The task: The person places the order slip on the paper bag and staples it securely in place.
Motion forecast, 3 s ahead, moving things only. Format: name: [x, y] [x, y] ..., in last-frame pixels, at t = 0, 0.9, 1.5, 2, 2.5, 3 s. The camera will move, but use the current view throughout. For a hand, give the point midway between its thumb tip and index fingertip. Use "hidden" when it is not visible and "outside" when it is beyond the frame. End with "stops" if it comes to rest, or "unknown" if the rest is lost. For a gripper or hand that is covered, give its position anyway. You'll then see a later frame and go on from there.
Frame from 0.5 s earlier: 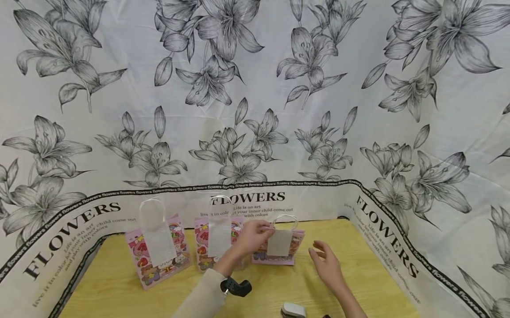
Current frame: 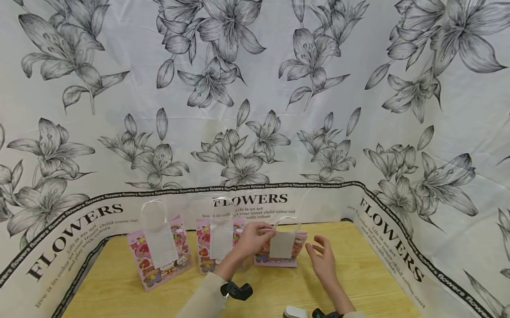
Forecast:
left hand: [284, 231] [271, 231] [269, 249] stops
right hand: [316, 240] [307, 244] stops

